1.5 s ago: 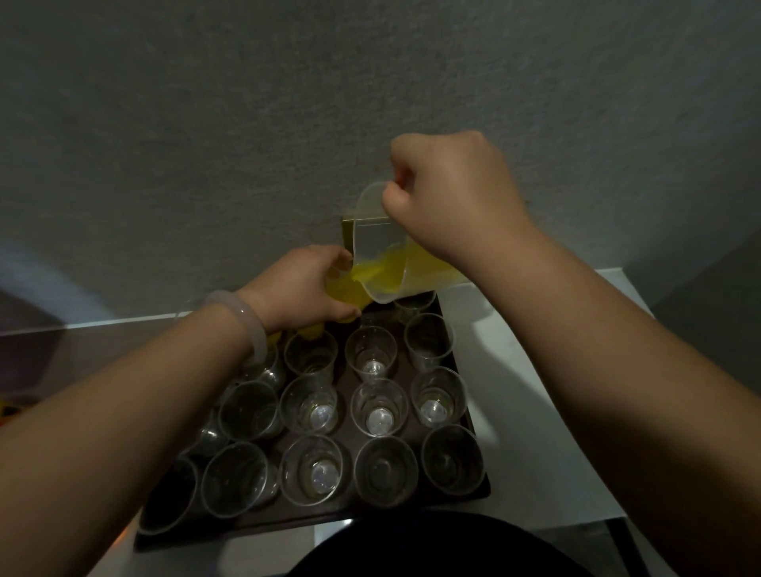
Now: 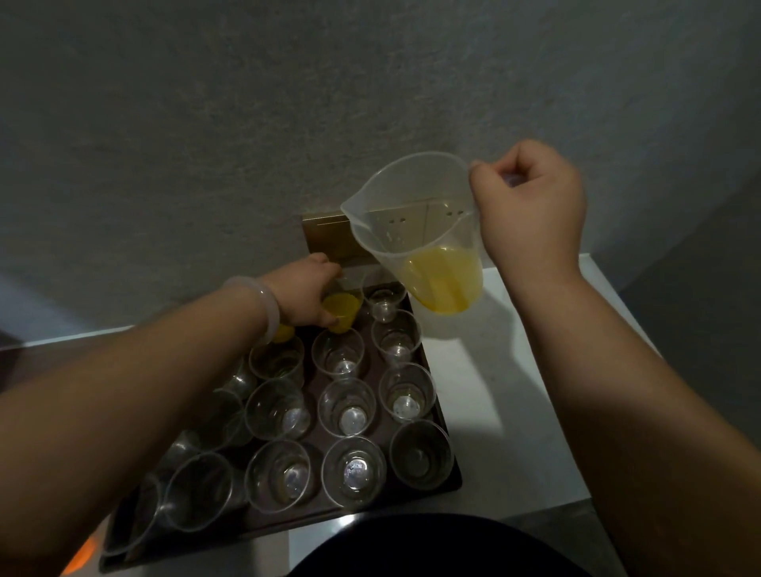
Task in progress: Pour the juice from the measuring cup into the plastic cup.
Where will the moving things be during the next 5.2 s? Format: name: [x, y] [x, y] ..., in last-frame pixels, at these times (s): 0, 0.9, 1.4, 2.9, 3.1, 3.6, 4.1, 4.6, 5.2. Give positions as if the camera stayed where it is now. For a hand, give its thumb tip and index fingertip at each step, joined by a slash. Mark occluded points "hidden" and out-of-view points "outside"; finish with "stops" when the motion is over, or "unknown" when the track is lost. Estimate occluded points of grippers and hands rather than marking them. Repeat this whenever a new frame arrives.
clear measuring jug: [422, 232] [433, 236] [459, 240] [413, 243] [409, 242] [405, 242] [408, 242] [410, 243] [420, 237]
clear plastic cup: [384, 293] [384, 293] [385, 290] [345, 281] [347, 281] [356, 279] [354, 281] [358, 281] [362, 275]
left hand: [341, 320]/[343, 270] [343, 295]/[352, 247] [376, 306]/[398, 252] [364, 302]/[363, 238] [364, 304]/[362, 243] [372, 301]/[368, 246] [372, 303]/[365, 240] stops
right hand: [479, 167]/[487, 188] [496, 171]/[506, 195] [525, 190]/[533, 215] [415, 158]/[422, 168] [399, 153]/[403, 164] [396, 150]/[401, 156] [387, 149]/[396, 155] [390, 151]/[397, 156] [411, 141]/[417, 149]

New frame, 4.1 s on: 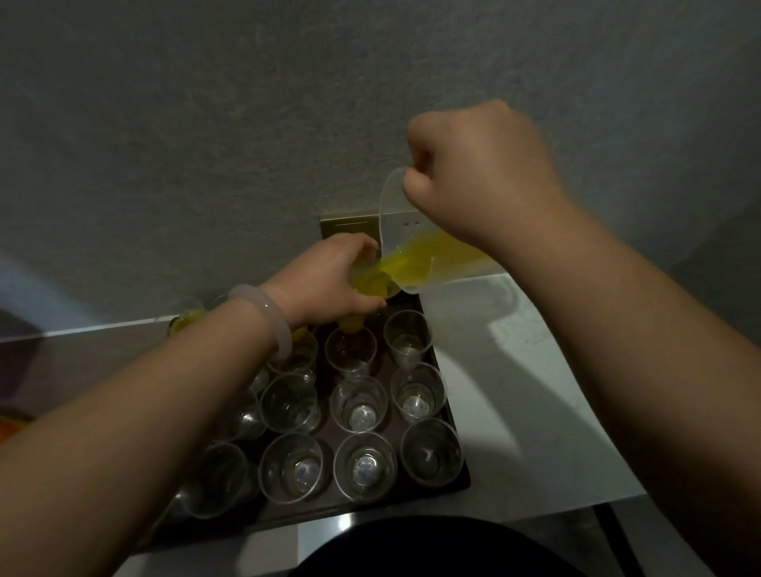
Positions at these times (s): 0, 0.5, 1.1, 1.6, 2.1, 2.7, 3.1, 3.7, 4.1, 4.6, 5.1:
clear measuring jug: [428, 242] [430, 243] [440, 238] [477, 245] [502, 246] [496, 261] [493, 260] [491, 263] [490, 263] [486, 265] [485, 256]
clear plastic cup: [371, 280] [374, 280] [379, 274] [386, 266] [409, 266] [407, 280] [408, 288] [407, 283] [409, 288] [408, 290] [404, 292]
left hand: [388, 301]/[382, 241] [388, 301]/[382, 242] [391, 297]/[385, 237] [393, 284]/[384, 226] [413, 290]/[405, 239] [398, 300]/[411, 255] [392, 305]/[415, 269] [387, 295]/[415, 257] [386, 302]/[419, 269] [386, 303]/[418, 270] [389, 286]/[408, 252]
right hand: [411, 152]/[419, 159] [414, 154]/[420, 160] [434, 146]/[439, 154] [513, 171]/[521, 183] [573, 193]/[586, 212] [562, 215]/[570, 231] [556, 220]/[563, 234] [552, 223]/[562, 239] [552, 223]/[560, 239] [548, 225]/[553, 242] [557, 214]/[564, 234]

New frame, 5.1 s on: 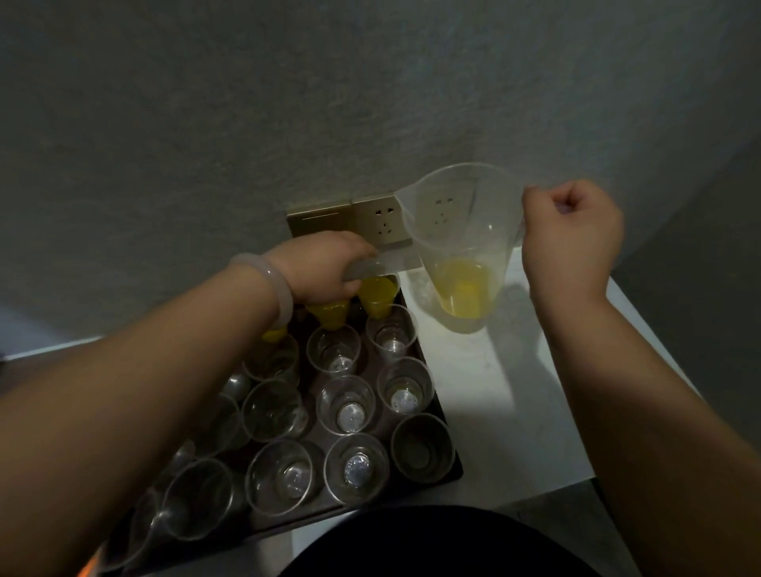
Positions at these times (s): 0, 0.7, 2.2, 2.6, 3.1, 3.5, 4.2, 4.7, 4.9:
clear measuring jug: [461, 243] [472, 269] [378, 240] [354, 259] [335, 270] [324, 271] [333, 273] [382, 260] [397, 253]
clear plastic cup: [391, 330] [393, 332] [325, 282] [313, 293] [312, 299] [308, 309] [318, 305] [343, 298] [351, 295]
left hand: [365, 279]/[382, 242] [395, 349]/[419, 294] [337, 310]/[327, 242] [330, 322]/[315, 257] [324, 326]/[308, 262] [319, 331]/[298, 269] [333, 326]/[310, 274] [366, 314]/[341, 260] [372, 309]/[347, 252]
right hand: [534, 192]/[542, 214] [542, 219]/[550, 242] [352, 150]/[365, 162] [315, 170]/[330, 178] [289, 185]/[309, 187] [276, 187]/[300, 185] [298, 194]/[318, 196] [350, 183]/[377, 183] [370, 173]/[397, 175]

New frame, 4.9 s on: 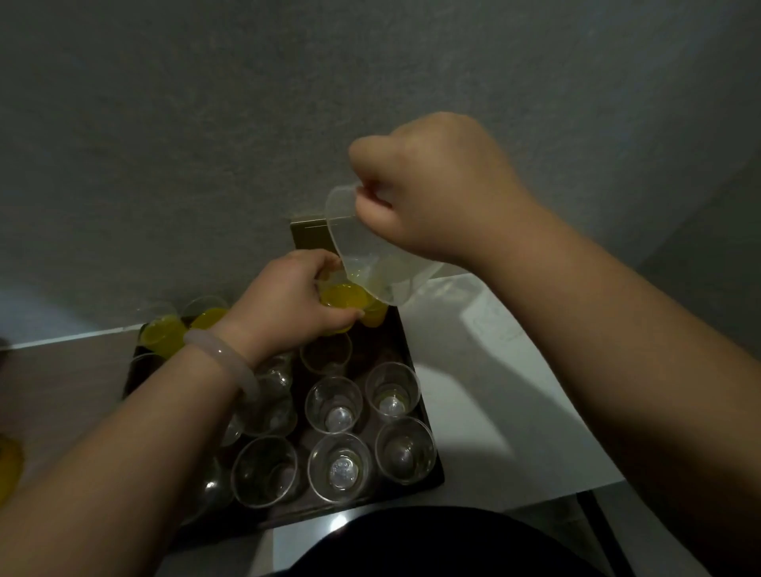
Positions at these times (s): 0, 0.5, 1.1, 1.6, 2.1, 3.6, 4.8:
clear measuring jug: [383, 255] [438, 255] [464, 254] [462, 267] [453, 278] [444, 285] [268, 266]
clear plastic cup: [345, 299] [358, 295] [378, 299] [382, 309] [378, 321] [379, 334] [391, 337]
left hand: [362, 311]/[343, 258] [375, 310]/[356, 251] [398, 321]/[382, 259] [395, 330]/[390, 274] [386, 343]/[395, 280] [378, 348]/[402, 296] [232, 295]/[239, 296]
right hand: [363, 183]/[385, 186] [479, 192]/[493, 213] [524, 221]/[529, 231] [513, 239]/[516, 252] [502, 256]/[503, 266] [486, 272]/[488, 284] [342, 240]/[343, 266]

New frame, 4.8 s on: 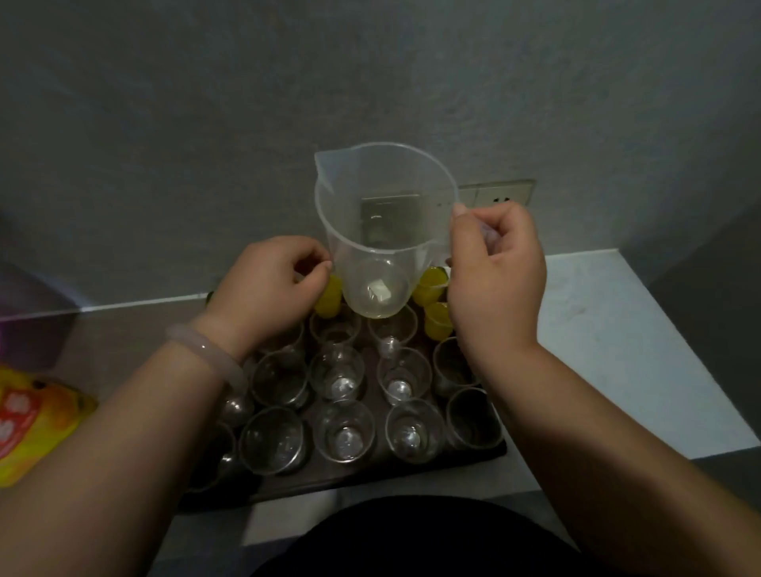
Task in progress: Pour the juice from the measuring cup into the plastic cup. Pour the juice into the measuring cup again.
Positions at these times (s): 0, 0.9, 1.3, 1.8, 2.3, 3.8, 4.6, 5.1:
clear measuring jug: [385, 228] [216, 281] [106, 296] [29, 301] [32, 326] outside stops
large orange juice bottle: [33, 419] [33, 419] [33, 419] [33, 419] [33, 419] [33, 419] outside outside
left hand: [327, 261]/[330, 263] [178, 310]/[187, 308] [78, 330]/[93, 324] [35, 373]/[43, 337] [52, 428]/[74, 390] outside outside outside
right hand: [459, 206]/[461, 230] [279, 255]/[283, 279] [170, 270]/[169, 298] [91, 276]/[75, 304] [77, 291]/[74, 315] outside outside outside

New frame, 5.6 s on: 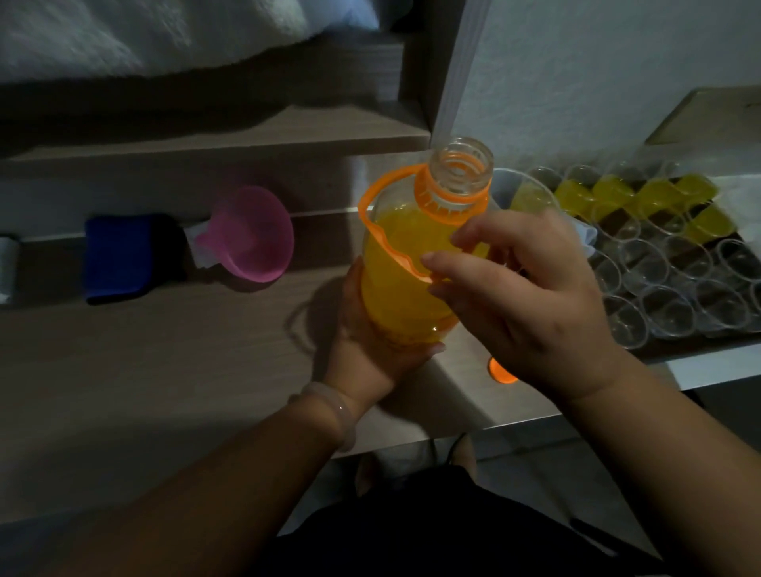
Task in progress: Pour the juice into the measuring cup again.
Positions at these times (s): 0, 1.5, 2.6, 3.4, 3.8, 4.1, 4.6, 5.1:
large orange juice bottle: [420, 259] [386, 283] [375, 280] [374, 273] [372, 273] [374, 271] [376, 266] [382, 260]
left hand: [441, 340]/[363, 261] [376, 348]/[349, 242] [375, 342]/[349, 241] [367, 332]/[346, 230] [369, 336]/[349, 236] [370, 337]/[349, 232] [379, 334]/[352, 229] [386, 327]/[359, 224]
right hand: [442, 272]/[433, 241] [474, 235]/[465, 215] [481, 220]/[474, 201] [483, 204]/[477, 201] [484, 207]/[479, 202] [488, 207]/[481, 198] [497, 197]/[486, 191] [501, 190]/[491, 185]

